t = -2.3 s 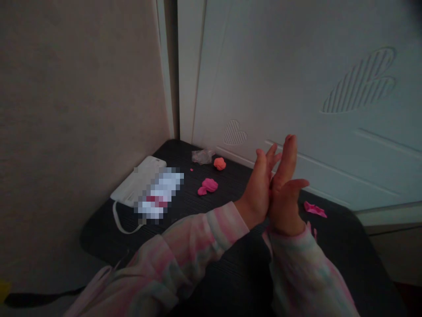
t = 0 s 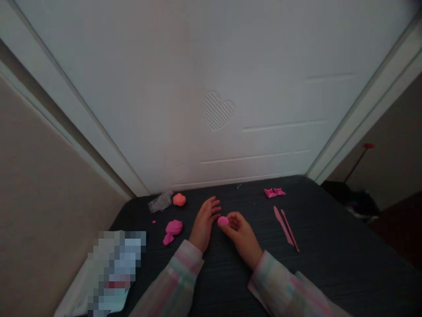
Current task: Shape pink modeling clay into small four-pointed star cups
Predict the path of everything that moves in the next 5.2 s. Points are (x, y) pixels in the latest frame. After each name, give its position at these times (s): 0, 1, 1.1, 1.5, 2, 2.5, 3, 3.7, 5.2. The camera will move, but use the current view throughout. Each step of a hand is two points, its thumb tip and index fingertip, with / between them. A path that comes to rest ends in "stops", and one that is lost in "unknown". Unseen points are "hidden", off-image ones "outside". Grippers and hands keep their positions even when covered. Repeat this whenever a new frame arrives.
small flattened pink clay piece: (223, 221) (220, 222) (221, 222) (220, 231) (219, 233) (221, 234) (219, 236) (221, 236) (220, 233)
left hand: (209, 203)/(217, 199) (222, 224)/(225, 223) (222, 224)/(224, 224) (221, 228)/(222, 236) (220, 231)/(220, 246) (219, 230)/(219, 245) (222, 236)/(221, 251) (220, 233)/(222, 246) (221, 231)/(224, 231)
right hand: (220, 223)/(226, 222) (223, 226)/(222, 221) (222, 226)/(221, 227) (221, 231)/(222, 241) (219, 235)/(222, 244) (220, 235)/(222, 244) (221, 232)/(223, 246) (221, 232)/(225, 245) (222, 230)/(223, 241)

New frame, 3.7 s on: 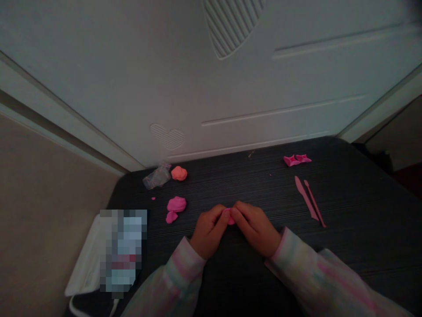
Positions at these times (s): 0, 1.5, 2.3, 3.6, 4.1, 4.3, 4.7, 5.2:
small flattened pink clay piece: (230, 216) (229, 211) (229, 206) (229, 213) stops
left hand: (230, 212)/(231, 226) (230, 210)/(233, 209) (227, 210)/(226, 200) (229, 213)/(231, 220) (226, 211)/(230, 216) (225, 211)/(229, 220) (223, 210)/(228, 216) (229, 215)/(228, 228)
right hand: (230, 211)/(235, 224) (232, 209)/(232, 219) (231, 208)/(230, 207) (228, 212)/(225, 213) (227, 214)/(229, 224) (226, 215)/(229, 227) (226, 215)/(230, 225) (234, 211)/(234, 227)

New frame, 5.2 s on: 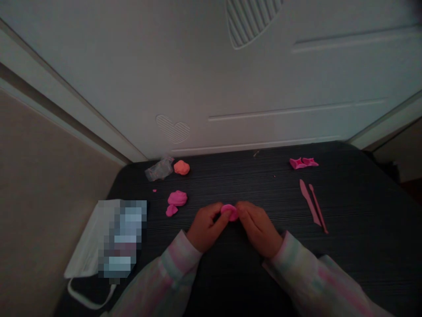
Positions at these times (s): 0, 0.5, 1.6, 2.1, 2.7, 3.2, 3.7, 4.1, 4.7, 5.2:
small flattened pink clay piece: (229, 211) (227, 211) (230, 208) (228, 200) (228, 202) (228, 201) (228, 204) (228, 206) (229, 208) (230, 210)
left hand: (230, 212)/(228, 225) (226, 208)/(228, 218) (231, 212)/(228, 223) (227, 204)/(229, 215) (225, 205)/(229, 207) (226, 206)/(230, 200) (225, 205)/(227, 197) (228, 206)/(230, 202) (227, 207)/(230, 203) (227, 208)/(230, 205)
right hand: (236, 208)/(234, 224) (229, 212)/(233, 223) (231, 210)/(231, 217) (228, 204)/(232, 213) (229, 206)/(232, 215) (230, 206)/(228, 202) (230, 207)/(228, 204) (230, 206)/(228, 199) (232, 207)/(228, 205) (232, 207)/(229, 206)

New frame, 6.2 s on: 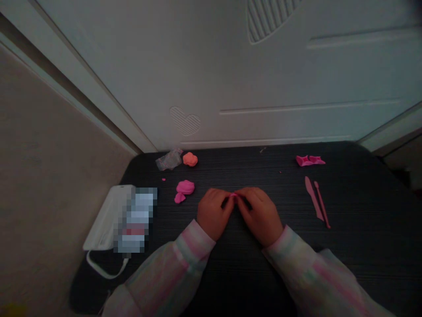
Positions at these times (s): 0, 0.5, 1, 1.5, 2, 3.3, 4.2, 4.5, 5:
left hand: (233, 198)/(233, 199) (232, 196)/(229, 200) (232, 197)/(232, 198) (232, 197)/(233, 197) (233, 198)/(230, 203) (232, 200)/(237, 191) (231, 198)/(233, 194) stops

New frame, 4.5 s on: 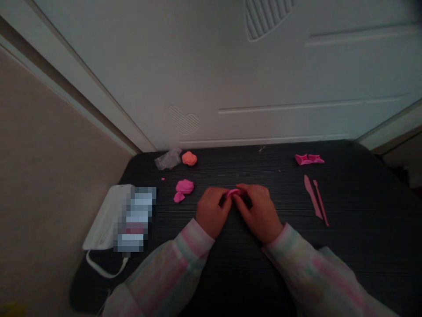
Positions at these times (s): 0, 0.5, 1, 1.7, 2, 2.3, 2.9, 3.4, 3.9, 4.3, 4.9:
left hand: (230, 196)/(232, 194) (229, 193)/(232, 192) (229, 194)/(229, 198) (230, 194)/(231, 200) (231, 195)/(235, 198) (231, 196)/(229, 204) (232, 197)/(235, 195) (230, 195)/(234, 192) (231, 195)/(235, 192) (233, 196)/(236, 192) (234, 197)/(230, 184)
right hand: (235, 197)/(234, 190) (234, 195)/(233, 195) (234, 196)/(234, 197) (234, 195)/(233, 199) (235, 195)/(233, 199) (235, 195)/(236, 204) (236, 195)/(235, 198) (236, 196)/(234, 196) (235, 197)/(233, 194) (236, 196)/(233, 195) (239, 192)/(238, 194)

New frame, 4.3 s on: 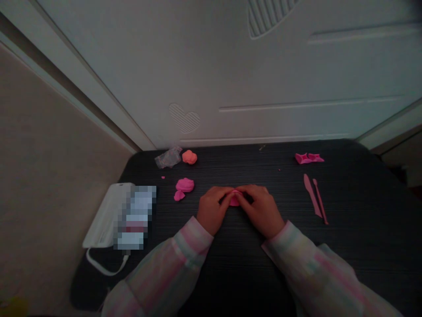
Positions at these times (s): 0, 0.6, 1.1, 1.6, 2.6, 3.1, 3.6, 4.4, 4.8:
small flattened pink clay piece: (235, 197) (235, 191) (233, 193) (233, 192) (237, 192) (235, 190) (233, 187) (230, 189) (234, 188)
left hand: (233, 194)/(236, 190) (234, 195)/(231, 183) (232, 195)/(231, 187) (228, 194)/(228, 183) (232, 195)/(235, 193) (231, 194)/(234, 191) (230, 190)/(233, 188) stops

